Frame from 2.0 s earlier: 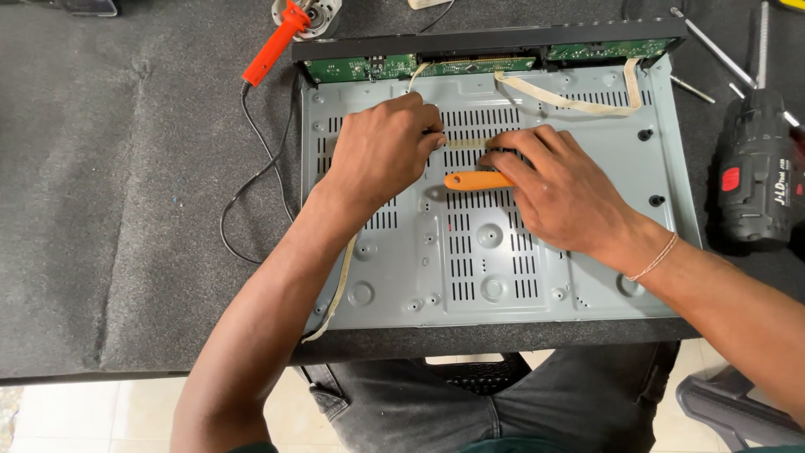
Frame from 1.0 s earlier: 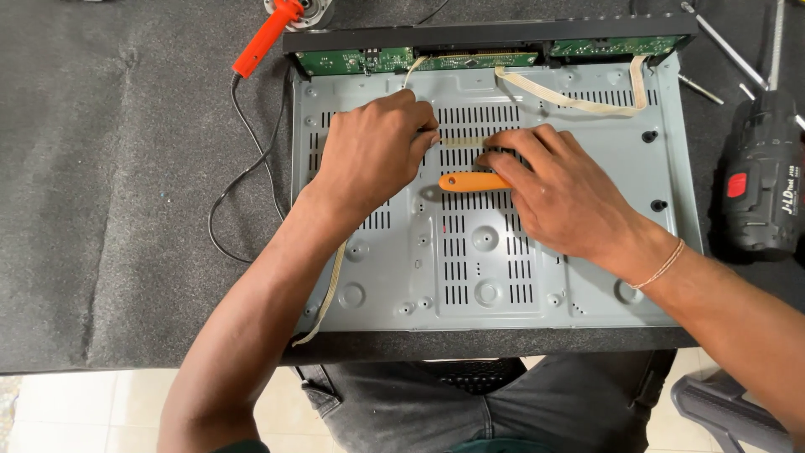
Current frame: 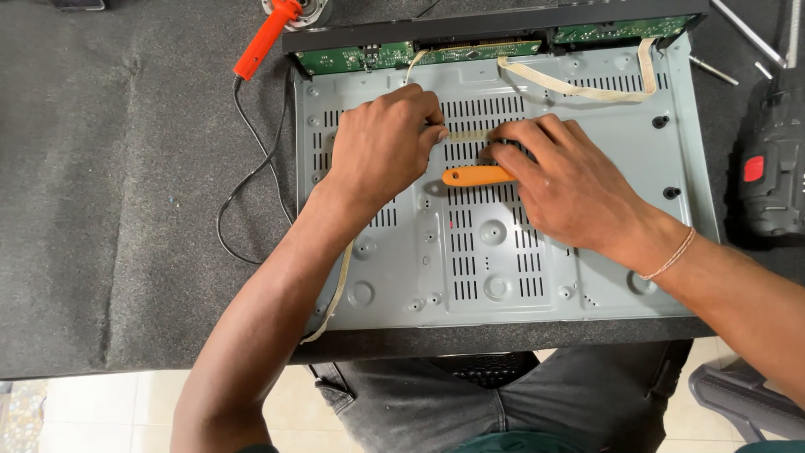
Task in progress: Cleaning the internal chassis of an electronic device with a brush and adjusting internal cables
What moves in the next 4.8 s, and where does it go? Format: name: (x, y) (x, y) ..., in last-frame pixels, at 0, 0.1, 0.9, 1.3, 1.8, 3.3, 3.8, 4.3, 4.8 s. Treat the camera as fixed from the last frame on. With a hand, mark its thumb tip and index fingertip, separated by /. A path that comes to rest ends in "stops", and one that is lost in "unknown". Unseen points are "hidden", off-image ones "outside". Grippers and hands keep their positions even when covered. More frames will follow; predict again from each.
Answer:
left hand: (436, 129)/(430, 128) (437, 129)/(431, 128) (431, 131)/(427, 129) (433, 130)/(429, 128) (436, 130)/(430, 127) (447, 126)/(430, 126) (427, 119)/(432, 128) (457, 126)/(434, 128) (452, 122)/(428, 136)

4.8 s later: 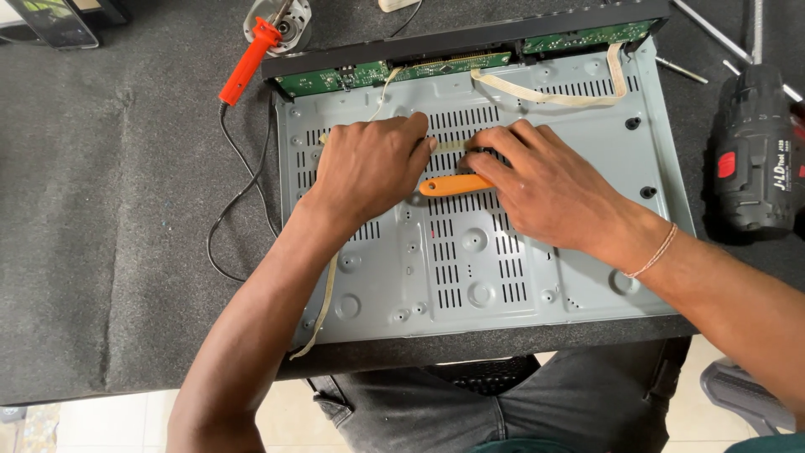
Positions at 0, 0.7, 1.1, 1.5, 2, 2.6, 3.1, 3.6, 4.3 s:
left hand: (424, 135)/(402, 150) (420, 137)/(406, 142) (432, 138)/(407, 147) (425, 131)/(400, 145) (443, 145)/(404, 142) (421, 137)/(405, 155) (425, 130)/(401, 151) (434, 136)/(406, 152) (442, 142)/(408, 147)

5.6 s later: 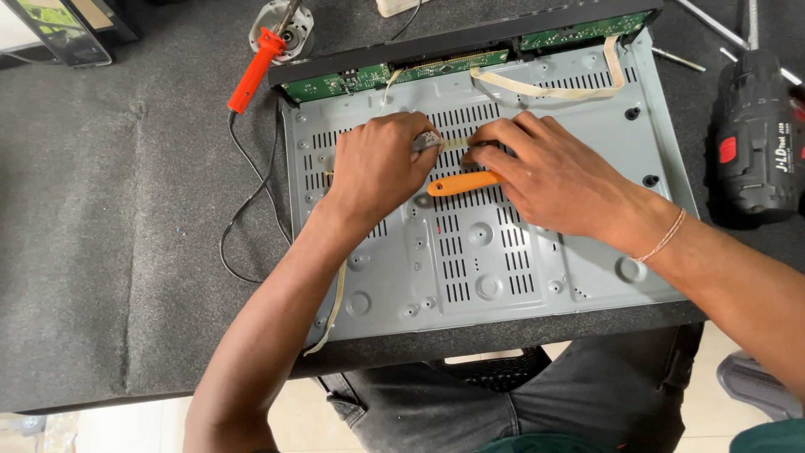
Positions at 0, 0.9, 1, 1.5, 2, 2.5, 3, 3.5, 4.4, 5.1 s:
orange-handled brush: (492, 177) (494, 183) (496, 182) (502, 178) (491, 224) (484, 230) (481, 228) (481, 226) (477, 139) (462, 132)
small metal scraper tool: (421, 141) (425, 135) (430, 133) (409, 135) (435, 146) (440, 143) (445, 140) (452, 136) (400, 123) (397, 118)
left hand: (431, 146)/(425, 144) (438, 139)/(437, 143) (438, 136)/(438, 140) (434, 127)/(417, 128) (436, 147)/(438, 146) (433, 136)/(441, 136) (434, 121)/(443, 133) (457, 99)/(455, 106) (402, 131)/(402, 104) (397, 125)/(397, 112)
right hand: (497, 174)/(477, 159) (511, 168)/(477, 161) (513, 167)/(477, 162) (519, 164)/(487, 160) (491, 199)/(496, 212) (491, 206)/(493, 218) (496, 198)/(490, 215) (505, 196)/(487, 214) (462, 155)/(475, 149) (468, 132)/(468, 128)

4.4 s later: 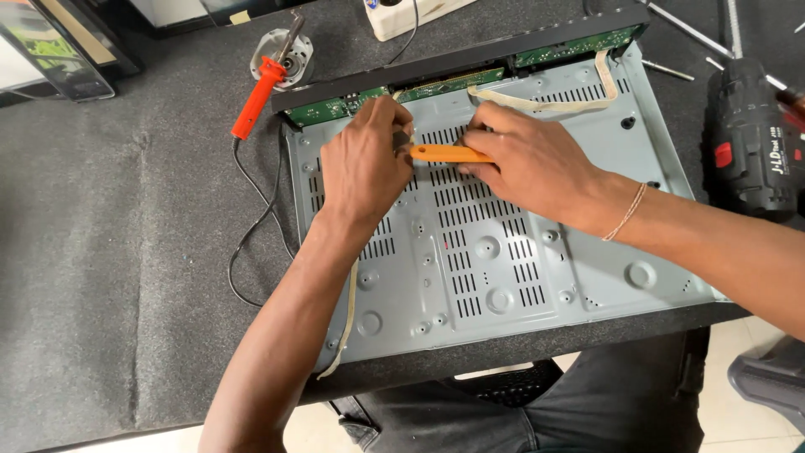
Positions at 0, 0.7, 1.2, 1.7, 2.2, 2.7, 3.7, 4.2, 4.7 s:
orange-handled brush: (478, 155) (463, 148) (469, 150) (492, 117) (501, 105) (512, 95) (516, 103) (515, 102) (614, 22)
small metal scraper tool: (401, 142) (398, 137) (399, 139) (400, 139) (399, 140) (401, 140) (435, 181) (417, 160) (390, 145)
strip of yellowish tape: hidden hidden hidden hidden (477, 141) (485, 135) (466, 154) (441, 116) hidden
left hand: (404, 150)/(403, 124) (399, 144)/(399, 132) (397, 149)/(397, 131) (403, 141)/(399, 130) (398, 140)/(397, 131) (398, 143)/(397, 130) (474, 163)/(449, 152) (424, 142)/(436, 116) (389, 111)/(385, 129)
right hand: (464, 170)/(477, 164) (469, 148)/(468, 144) (459, 154)/(473, 161) (466, 132)/(481, 133) (481, 118)/(475, 129) (491, 114)/(488, 124) (469, 148)/(466, 127) (475, 134)/(444, 110) (564, 26)/(555, 21)

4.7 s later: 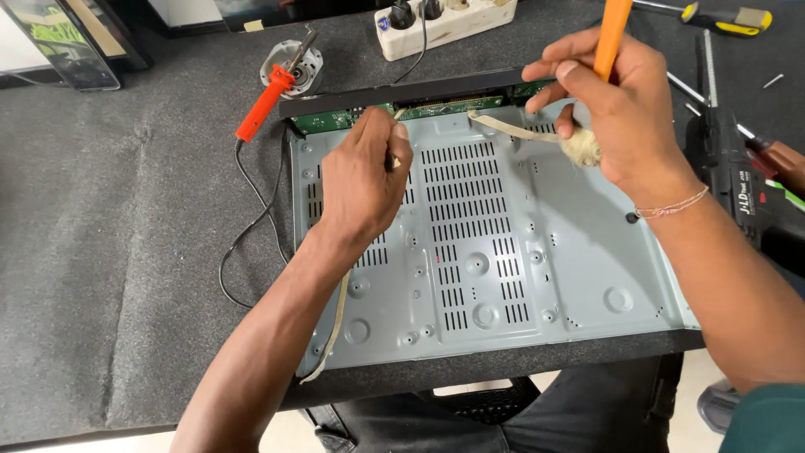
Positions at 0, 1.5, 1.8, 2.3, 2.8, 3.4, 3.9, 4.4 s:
orange-handled brush: (604, 69) (513, 158) (515, 161) (591, 76) (596, 72) (576, 88) (569, 95) (524, 157)
small metal scraper tool: (391, 161) (411, 171) (414, 177) (404, 166) (402, 160) (384, 157) (387, 159) (395, 160)
left hand: (393, 129)/(388, 146) (458, 180)/(458, 165) (465, 173)/(467, 177) (449, 156)/(437, 169) (429, 140)/(408, 164) (448, 150)/(433, 151) (427, 143)/(437, 136) (452, 162)/(438, 168)
right hand: (560, 68)/(552, 62) (458, 184)/(463, 156) (463, 183)/(470, 172) (561, 69)/(567, 102) (538, 66)/(545, 81) (517, 88)/(532, 99) (517, 92)/(522, 104) (476, 181)/(472, 162)

